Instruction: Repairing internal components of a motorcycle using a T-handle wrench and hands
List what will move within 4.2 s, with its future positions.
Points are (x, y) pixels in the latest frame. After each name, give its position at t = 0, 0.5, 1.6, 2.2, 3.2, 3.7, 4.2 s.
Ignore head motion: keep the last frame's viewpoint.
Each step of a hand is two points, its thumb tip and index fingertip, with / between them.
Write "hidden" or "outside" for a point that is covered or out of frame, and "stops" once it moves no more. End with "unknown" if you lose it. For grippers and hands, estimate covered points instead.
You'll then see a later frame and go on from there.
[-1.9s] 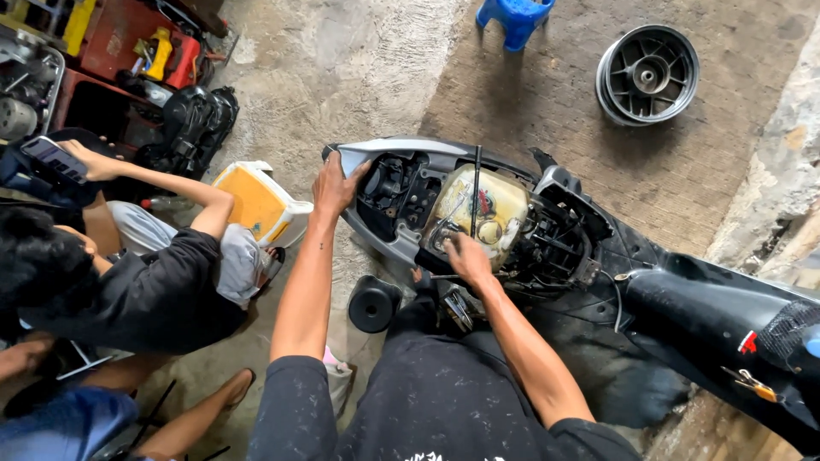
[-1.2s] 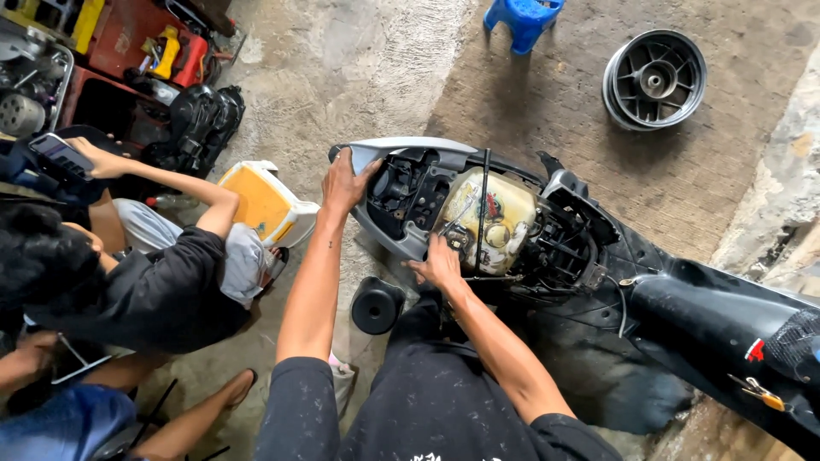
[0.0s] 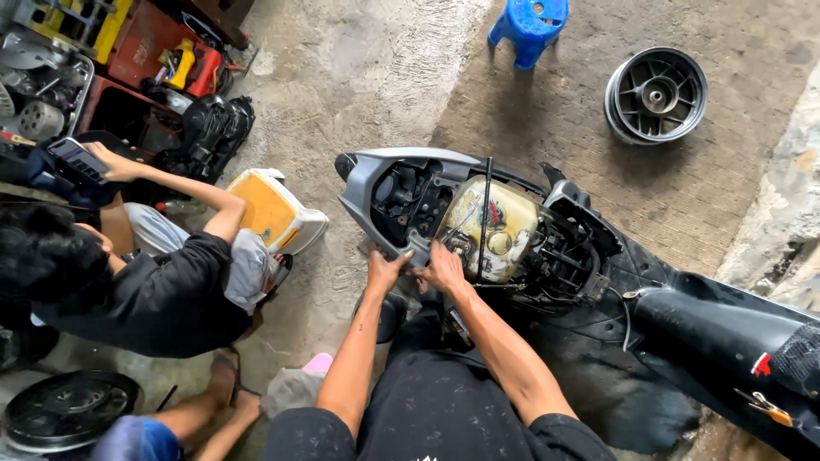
right hand: (411, 273)/(430, 248) (410, 271)/(430, 248) (457, 185)/(462, 185) (452, 183)/(459, 183) (456, 184)/(458, 196) (455, 183)/(459, 194) (455, 187)/(458, 188)

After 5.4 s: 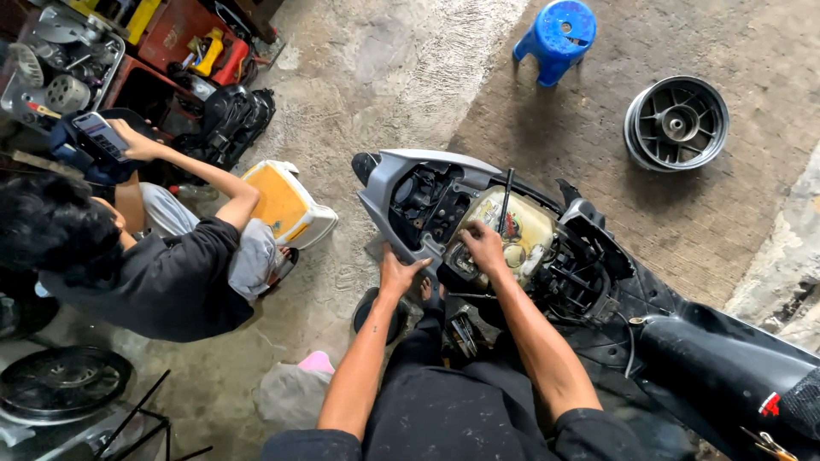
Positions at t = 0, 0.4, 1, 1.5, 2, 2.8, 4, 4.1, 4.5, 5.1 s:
right hand: (459, 233)/(461, 229) (433, 241)/(435, 235) (429, 241)/(427, 235) (426, 238)/(430, 232) (427, 233)/(436, 243) stops

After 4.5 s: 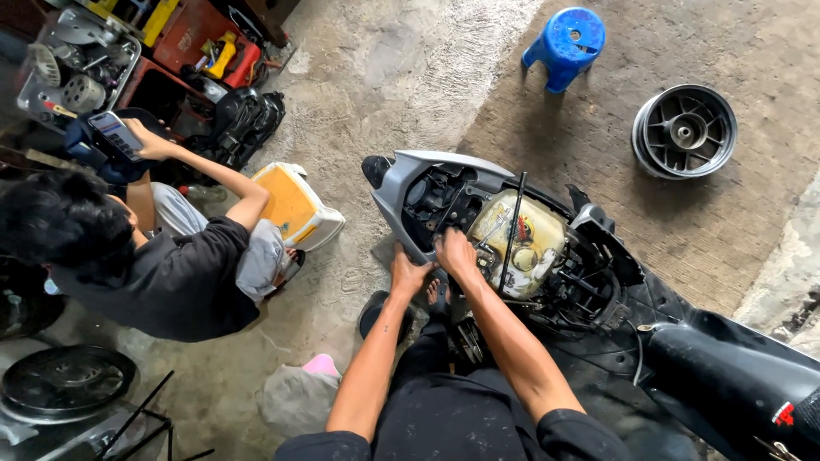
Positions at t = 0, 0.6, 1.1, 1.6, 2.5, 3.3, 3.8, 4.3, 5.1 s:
black metal T-handle wrench: (510, 237) (510, 237) (511, 242) (506, 240) (588, 261) (542, 233) (543, 210) (558, 216) (546, 216)
left hand: (439, 261)/(411, 246) (439, 262)/(411, 249) (440, 261)/(409, 244) (441, 262)/(398, 240) (520, 219)/(521, 225) (508, 211)/(503, 209) (548, 232)/(547, 199) (563, 225)/(565, 218) (554, 222)/(557, 220)
right hand: (437, 237)/(445, 240) (441, 233)/(447, 243) (497, 290)/(499, 281) (493, 306)/(491, 295) (613, 283)/(612, 274) (573, 258)/(573, 245) (556, 222)/(566, 223) (594, 234)/(598, 227) (574, 244)/(571, 219)

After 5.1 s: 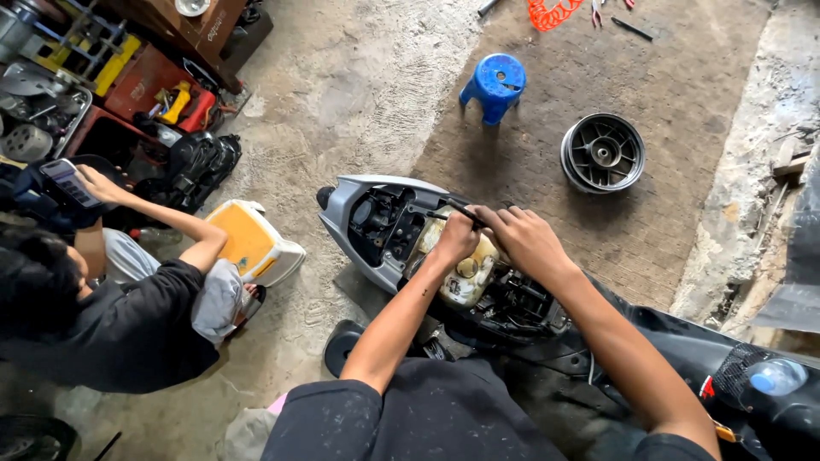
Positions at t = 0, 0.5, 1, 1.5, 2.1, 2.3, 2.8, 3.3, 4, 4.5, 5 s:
black metal T-handle wrench: (471, 218) (484, 218) (483, 211) (496, 218) (496, 220) (492, 217) (495, 207) (483, 218) (471, 206) (475, 209) (472, 241)
left hand: (481, 223)/(483, 222) (486, 218)/(487, 214) (490, 221)/(488, 215) (489, 220)/(488, 214) (490, 225)/(488, 217) (485, 216)/(483, 209) (488, 218)/(487, 210) (481, 220)/(482, 212) (472, 221)/(475, 213) (470, 219)/(472, 211) (456, 240)/(448, 229)
right hand: (486, 232)/(482, 212) (501, 231)/(491, 207) (511, 218)/(495, 195) (500, 199)/(512, 222) (499, 204)/(507, 201) (503, 233)/(489, 204) (505, 201)/(498, 177) (501, 211)/(506, 213) (474, 210)/(493, 217) (474, 212)/(494, 222) (488, 257)/(497, 251)

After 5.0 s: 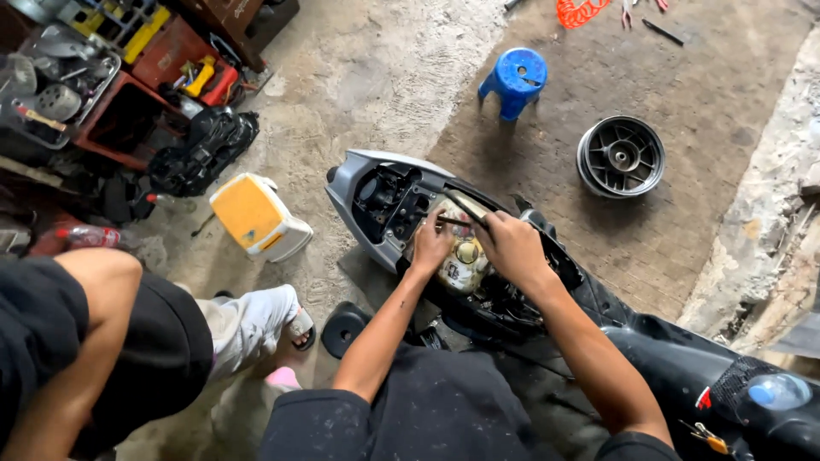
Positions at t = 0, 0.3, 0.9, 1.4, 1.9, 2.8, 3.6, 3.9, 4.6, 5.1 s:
black metal T-handle wrench: (466, 219) (440, 245) (434, 249) (424, 256) (411, 261) (419, 240) (424, 225) (419, 230) (421, 234) (413, 232)
left hand: (452, 218)/(445, 208) (425, 235)/(415, 226) (425, 237)/(414, 230) (419, 236)/(406, 230) (414, 243)/(410, 234) (423, 234)/(422, 229) (430, 237)/(423, 229) (423, 239)/(419, 231) stops
right hand: (479, 233)/(488, 229) (454, 257)/(459, 249) (450, 260)/(455, 252) (441, 260)/(442, 259) (417, 247)/(434, 245) (429, 245)/(431, 230) (415, 232)/(434, 235) (432, 244)/(425, 227) (417, 233)/(442, 240) (428, 245)/(422, 240)

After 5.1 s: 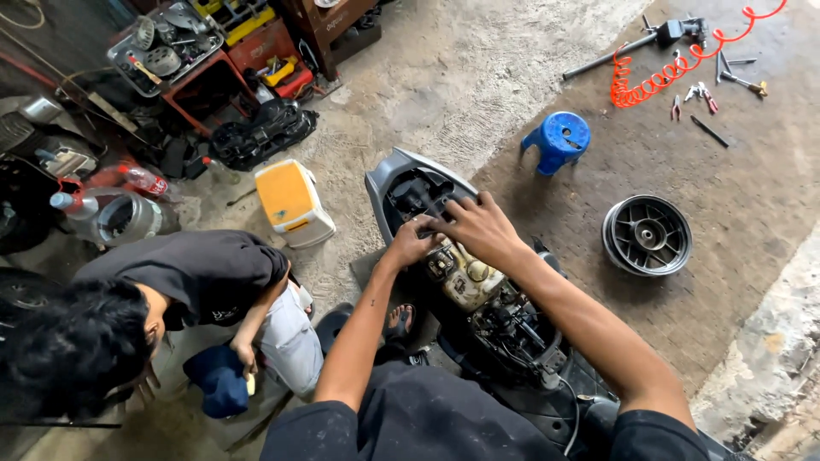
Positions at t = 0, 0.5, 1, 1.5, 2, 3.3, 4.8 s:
black metal T-handle wrench: (438, 222) (434, 221) (430, 227) (441, 227) (438, 229) (484, 266) (540, 309)
left hand: (446, 236)/(443, 228) (446, 238)/(444, 231) (440, 235)/(443, 231) (441, 236)/(442, 231) (442, 240)/(441, 234) (489, 263)/(497, 252) (452, 253)/(452, 252)
right hand: (450, 231)/(446, 226) (446, 230)/(432, 218) (444, 240)/(452, 232) (445, 230)/(452, 225) (442, 227)/(445, 229) (500, 281)/(508, 265) (561, 336)/(549, 337)

